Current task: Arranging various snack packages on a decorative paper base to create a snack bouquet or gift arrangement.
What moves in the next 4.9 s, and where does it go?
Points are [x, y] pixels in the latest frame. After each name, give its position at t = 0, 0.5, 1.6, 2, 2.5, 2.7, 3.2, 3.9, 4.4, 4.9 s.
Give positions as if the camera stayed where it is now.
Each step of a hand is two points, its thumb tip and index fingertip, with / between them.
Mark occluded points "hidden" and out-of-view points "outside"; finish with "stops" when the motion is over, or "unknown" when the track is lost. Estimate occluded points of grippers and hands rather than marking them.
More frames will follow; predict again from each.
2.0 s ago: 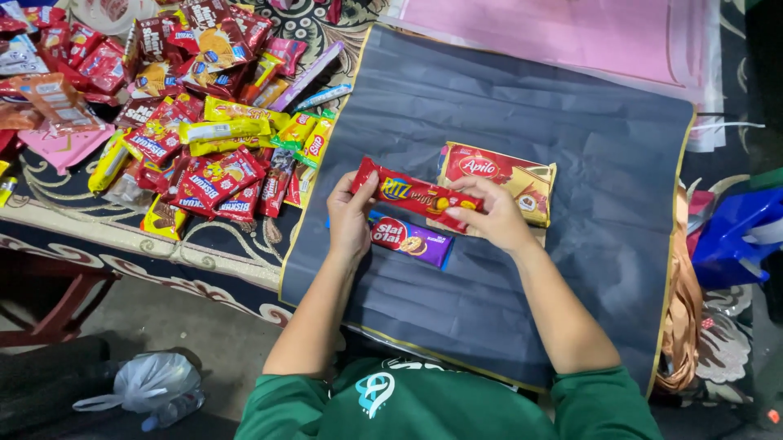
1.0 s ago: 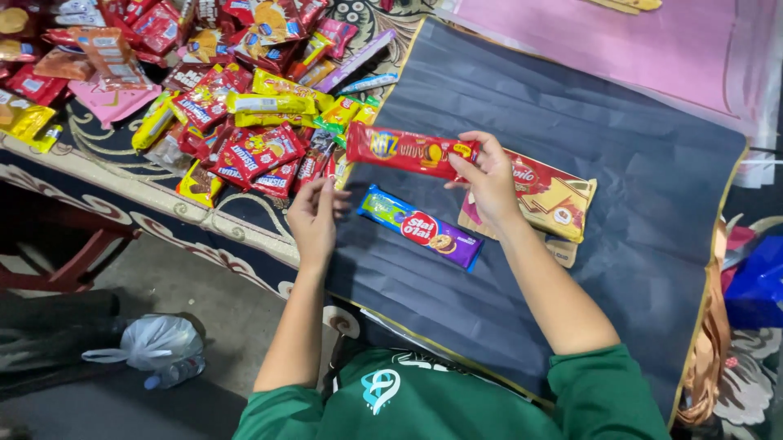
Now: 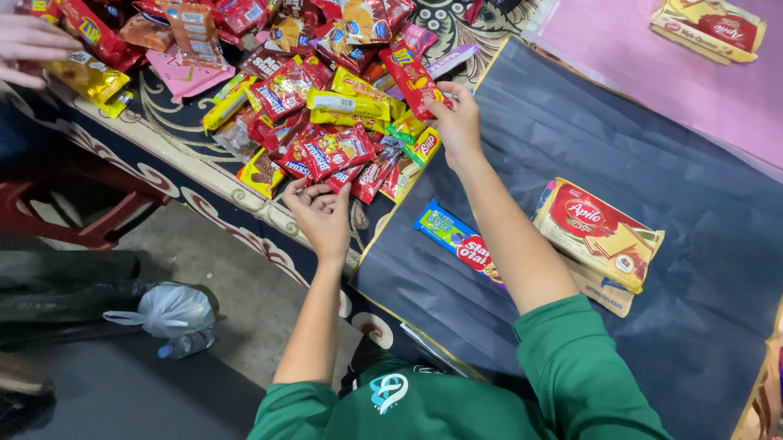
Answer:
red Ritz cracker pack: [414, 81] [450, 89] [579, 269] [582, 282] [580, 281] [578, 281] [583, 282] stops
left hand: [346, 184]/[301, 179] [356, 185]/[337, 178] [537, 223]/[522, 243] [544, 247]/[533, 239] [534, 255]/[530, 241] [535, 253]/[529, 240] [528, 261]/[524, 242] [536, 239]/[558, 233] [539, 294]/[568, 238] [532, 285]/[562, 239]
right hand: [424, 96]/[438, 84] [487, 99]/[493, 83] [619, 280]/[620, 276] [616, 294]/[617, 292] [624, 297]/[642, 299] [620, 297]/[640, 299] [592, 311]/[626, 287] [585, 307]/[614, 287] [585, 306]/[624, 283] [601, 318]/[656, 279]

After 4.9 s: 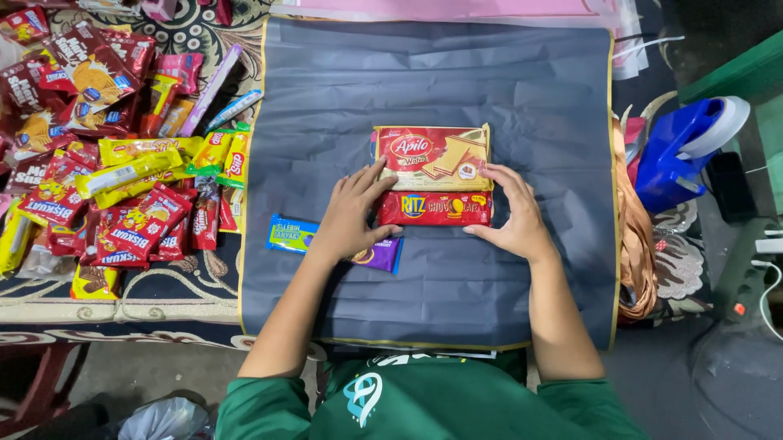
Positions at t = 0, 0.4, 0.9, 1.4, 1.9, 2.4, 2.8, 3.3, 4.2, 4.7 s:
blue and purple Slai O'lai pack: [334, 243] [334, 243] [334, 243] [334, 243] [334, 243] [334, 243] [334, 243] [334, 243] [372, 224] [441, 201]
left hand: [397, 234]/[396, 180] [398, 234]/[396, 182] [400, 231]/[397, 181] [438, 233]/[434, 169] [438, 230]/[439, 169] [444, 204]/[444, 161] [444, 204]/[444, 161] [317, 194]/[304, 170] [317, 223]/[312, 207] [380, 216]/[374, 193]
right hand: [466, 230]/[484, 173] [467, 225]/[476, 194] [462, 222]/[468, 196] [461, 222]/[467, 194] [460, 222]/[465, 194] [461, 221]/[466, 192] [461, 212]/[460, 184] [431, 248]/[429, 227] [433, 245]/[429, 213] [492, 220]/[494, 185]

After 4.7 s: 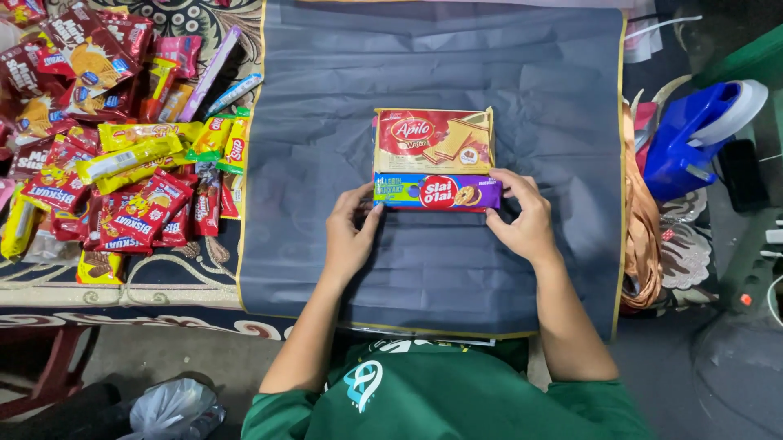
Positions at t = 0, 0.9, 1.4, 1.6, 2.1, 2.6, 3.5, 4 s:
left hand: [378, 206]/[372, 182] [396, 211]/[383, 166] [395, 210]/[385, 175] [395, 206]/[391, 182] [400, 207]/[399, 183] [397, 206]/[402, 190] [399, 206]/[403, 188] [414, 212]/[423, 196]
right hand: [491, 210]/[494, 175] [482, 208]/[507, 162] [475, 212]/[497, 169] [474, 207]/[482, 180] [480, 201]/[481, 183] [482, 199]/[477, 184] [464, 205]/[454, 197] [463, 204]/[454, 196]

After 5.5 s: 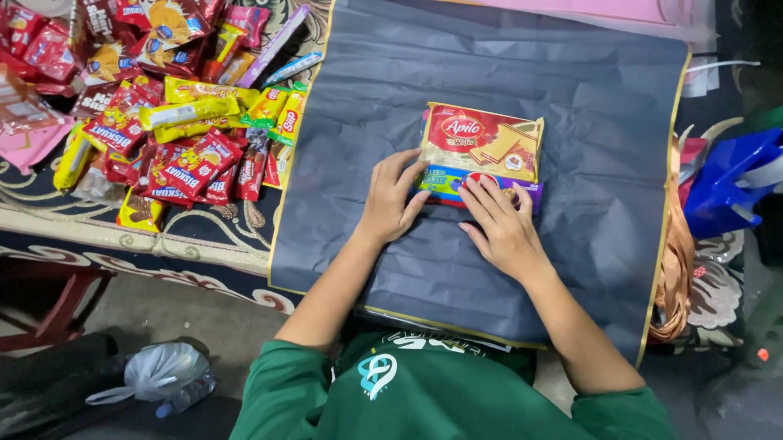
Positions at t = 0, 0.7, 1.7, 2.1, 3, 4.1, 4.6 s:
orange Snaps packet: [223, 53] [223, 53] [223, 53] [223, 53] [228, 52] [485, 113] [510, 140]
left hand: [428, 193]/[427, 162] [275, 172]/[262, 154] [173, 191]/[134, 192] [171, 187]/[139, 186] [177, 182]/[146, 179] [191, 178]/[159, 175] [193, 180]/[163, 178]
right hand: [461, 222]/[459, 192] [454, 217]/[454, 189] [196, 182]/[185, 157] [203, 101]/[200, 93] [220, 46]/[247, 24] [506, 99]/[519, 69] [526, 143]/[545, 121]

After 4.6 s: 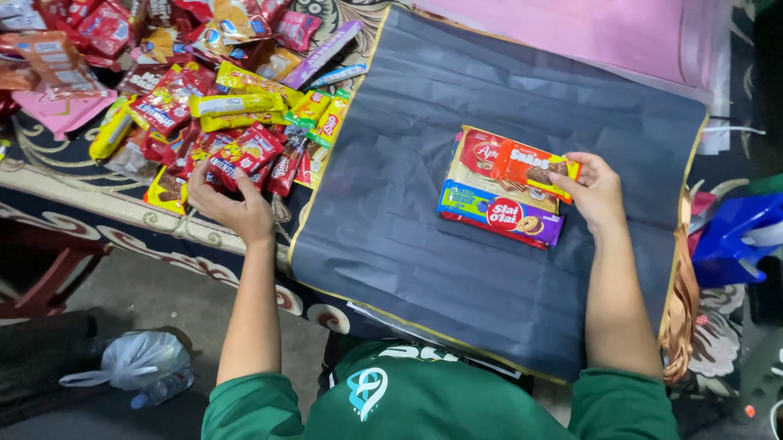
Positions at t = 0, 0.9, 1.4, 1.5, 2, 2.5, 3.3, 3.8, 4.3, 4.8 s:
brown Marie Susu biscuit packet: hidden hidden hidden hidden hidden [198, 152] [228, 141] [217, 84] [261, 127] [266, 173]
red Biskuat packet: [245, 154] [245, 154] [255, 139] [256, 133] [258, 131] [256, 126] [204, 144] stops
left hand: [234, 168]/[207, 163] [182, 213]/[161, 195] [173, 221]/[148, 206] [174, 216]/[152, 197] [182, 201]/[159, 181] [187, 196]/[162, 179] [203, 194]/[179, 168] [184, 204]/[172, 180] [193, 192]/[179, 171] [222, 172]/[197, 174]
right hand: [550, 175]/[569, 157] [323, 169]/[316, 146] [224, 191]/[197, 160] [231, 176]/[216, 162] [211, 175]/[182, 158] [221, 180]/[208, 149] [246, 140]/[203, 125] [232, 85]/[232, 68] [258, 118]/[251, 97] [255, 166]/[247, 147]

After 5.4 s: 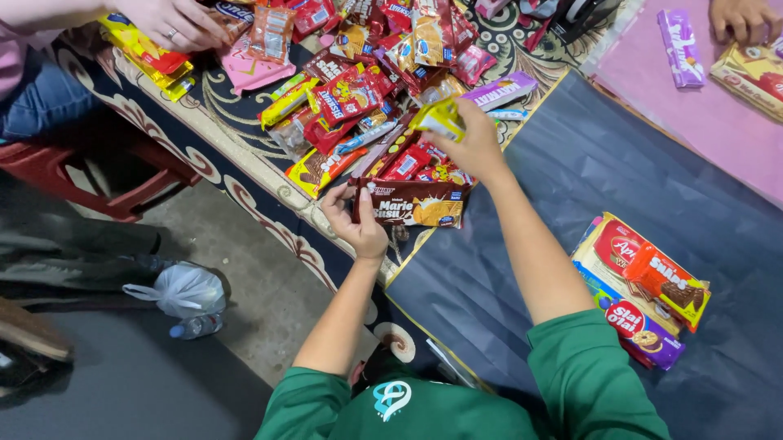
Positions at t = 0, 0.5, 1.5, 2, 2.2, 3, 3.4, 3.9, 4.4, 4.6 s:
brown Marie Susu biscuit packet: [410, 203] [374, 182] [341, 142] [344, 145] [344, 144] [341, 141] [331, 142] [333, 142] stops
bunch of yellow wafer bars: [438, 120] [462, 90] [456, 86] stops
red Biskuat packet: [407, 164] [407, 164] [404, 168] [426, 153] [423, 151] [411, 170] stops
red Biskuat packet: hidden hidden hidden hidden hidden hidden [407, 124] [400, 127] [415, 128] [429, 117]
left hand: [362, 190]/[345, 187] [314, 210]/[303, 211] [312, 192]/[298, 187] [314, 190]/[300, 184] [314, 190]/[301, 184] [311, 193]/[295, 189] [309, 196]/[292, 193] [310, 193]/[292, 191] [310, 196]/[292, 193] [317, 196]/[298, 195]
right hand: [428, 138]/[443, 110] [453, 107]/[479, 69] [402, 198]/[405, 159] [429, 153]/[426, 135] [424, 149]/[421, 135] [382, 157]/[377, 149] [388, 131]/[397, 123] [387, 135]/[389, 133] [431, 108]/[425, 105] [453, 103]/[447, 97]

